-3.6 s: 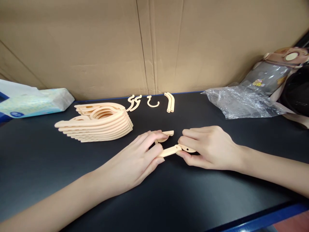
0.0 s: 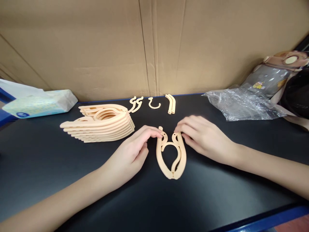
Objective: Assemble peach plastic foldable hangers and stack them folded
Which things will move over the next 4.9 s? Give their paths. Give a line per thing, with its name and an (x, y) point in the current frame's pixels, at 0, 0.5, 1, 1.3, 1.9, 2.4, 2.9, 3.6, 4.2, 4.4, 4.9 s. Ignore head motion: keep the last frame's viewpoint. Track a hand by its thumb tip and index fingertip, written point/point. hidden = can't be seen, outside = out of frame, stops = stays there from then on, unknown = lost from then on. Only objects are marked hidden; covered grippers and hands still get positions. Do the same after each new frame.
peach foldable hanger: (171, 153) (175, 152) (171, 151) (166, 138) (166, 140) (147, 114) (94, 108) (95, 111) stops
left hand: (147, 143)/(163, 139) (158, 153)/(164, 137) (165, 166)/(167, 132) (160, 152)/(161, 128) (158, 152)/(161, 128) (138, 132)/(135, 90) (77, 116)/(85, 94) (84, 118)/(89, 97) (86, 119)/(93, 97) (84, 117)/(91, 95) (73, 115)/(80, 80)
right hand: (184, 134)/(177, 136) (177, 144)/(176, 140) (179, 136)/(175, 129) (179, 130)/(188, 139) (178, 134)/(188, 141) (186, 109)/(183, 126) (181, 118)/(181, 130) (179, 122)/(181, 131) stops

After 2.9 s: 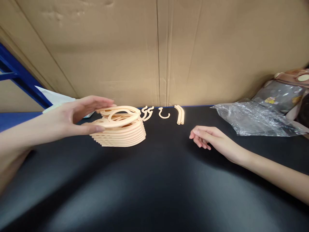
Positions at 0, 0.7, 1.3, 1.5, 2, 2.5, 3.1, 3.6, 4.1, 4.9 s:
pair of short peach hanger end pieces: (147, 114) (147, 114) (147, 114) (147, 114) (147, 114) (147, 114) (147, 114) (147, 114) (152, 118) (172, 136)
left hand: (108, 124)/(112, 105) (112, 125)/(114, 107) (113, 126)/(117, 107) (112, 125)/(116, 106) (108, 124)/(111, 95) (164, 174)/(173, 151) (162, 173)/(172, 153) (161, 171)/(171, 152) (161, 171)/(171, 152) (159, 168)/(173, 161)
right hand: (192, 130)/(191, 140) (190, 133)/(191, 142) (191, 134)/(191, 142) (190, 134)/(191, 143) (190, 134)/(191, 142) (190, 135)/(191, 143) (172, 124)/(169, 126) (149, 109)/(140, 111) (156, 110)/(151, 114) (179, 138)/(184, 135)

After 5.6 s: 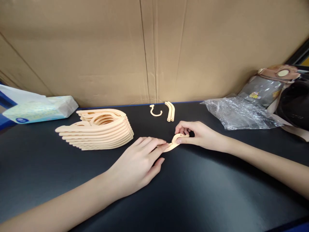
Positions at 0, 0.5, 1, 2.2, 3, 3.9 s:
peach hanger hook: (155, 112) (155, 112) (155, 112) (155, 112) (148, 117) (142, 143)
left hand: (162, 157)/(171, 147) (163, 160)/(171, 147) (160, 159)/(172, 151) (161, 161)/(167, 143) (165, 166)/(170, 143) (148, 171)/(157, 168)
right hand: (175, 141)/(179, 138) (177, 134)/(177, 138) (180, 142)/(176, 140) (178, 135)/(174, 135) (151, 119)/(154, 122) (162, 105)/(175, 109)

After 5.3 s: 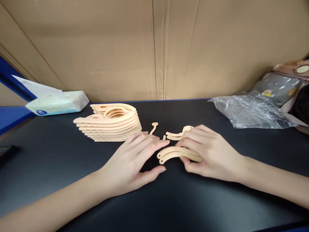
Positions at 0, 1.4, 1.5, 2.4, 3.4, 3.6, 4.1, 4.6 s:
peach hanger hook: (155, 133) (157, 136) (155, 137) (161, 140) (168, 157) (172, 146) (188, 124) (191, 127)
long peach hanger arm: (182, 155) (187, 161) stops
long peach hanger arm: (179, 150) (184, 154) stops
left hand: (163, 164)/(168, 144) (153, 145)/(157, 143) (152, 146)/(156, 144) (155, 158)/(162, 156) (164, 182)/(160, 176) (159, 164)/(161, 159) (161, 163)/(166, 155) (165, 172)/(163, 168)
right hand: (183, 153)/(179, 151) (190, 132)/(186, 137) (188, 133)/(185, 139) (188, 136)/(180, 134) (181, 159)/(182, 159) (180, 167)/(177, 163) (185, 133)/(184, 138) (185, 135)/(184, 138)

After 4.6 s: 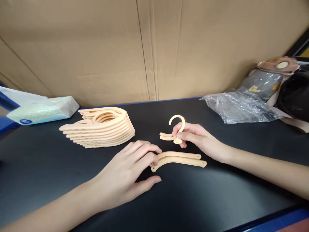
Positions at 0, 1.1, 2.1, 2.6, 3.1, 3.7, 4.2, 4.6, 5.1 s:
peach hanger hook: (180, 127) (183, 131) (181, 135) (179, 135) (177, 133) stops
long peach hanger arm: (178, 160) (127, 183) (134, 152) (139, 151) (143, 155) (146, 155) (146, 155) (144, 155) (143, 156)
left hand: (157, 174)/(156, 170) (142, 142)/(153, 144) (151, 155)/(159, 144) (151, 158)/(160, 151) (150, 159)/(166, 146) (149, 159)/(166, 149) (146, 160)/(164, 152) stops
right hand: (176, 135)/(175, 138) (174, 142)/(181, 137) (175, 146)/(181, 147) (171, 150)/(171, 143) (172, 141)/(172, 132) (173, 140)/(170, 129) (172, 140)/(166, 129) (172, 139)/(167, 129) (170, 143)/(166, 129)

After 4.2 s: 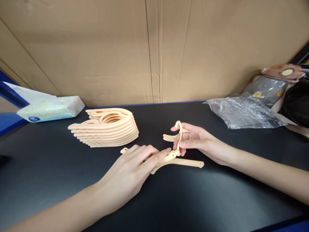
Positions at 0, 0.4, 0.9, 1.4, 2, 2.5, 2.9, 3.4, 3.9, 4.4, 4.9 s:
peach hanger hook: (180, 135) (181, 135) (180, 136) (180, 135) (179, 136) (180, 136) (180, 136) (179, 135) (179, 136) (180, 137) (179, 141)
long peach hanger arm: (151, 157) (149, 157) (148, 157) (149, 158) (149, 159) (149, 159) (149, 159) (149, 158) (148, 158) (148, 158) (141, 166)
left hand: (150, 161)/(169, 154) (149, 160)/(168, 153) (148, 160)/(168, 153) (151, 161)/(167, 154) (153, 163)/(168, 155) (150, 163)/(168, 155) (151, 162)/(167, 154) (151, 161)/(168, 153) (149, 162)/(166, 154) (149, 161)/(166, 154) (166, 163)/(166, 168)
right hand: (178, 143)/(171, 132) (177, 142)/(172, 132) (176, 145)/(171, 131) (176, 146)/(171, 126) (176, 144)/(170, 126) (176, 145)/(170, 127) (175, 146)/(171, 128) (174, 145)/(171, 129) (175, 146)/(171, 129) (175, 146)/(171, 129) (173, 155)/(175, 141)

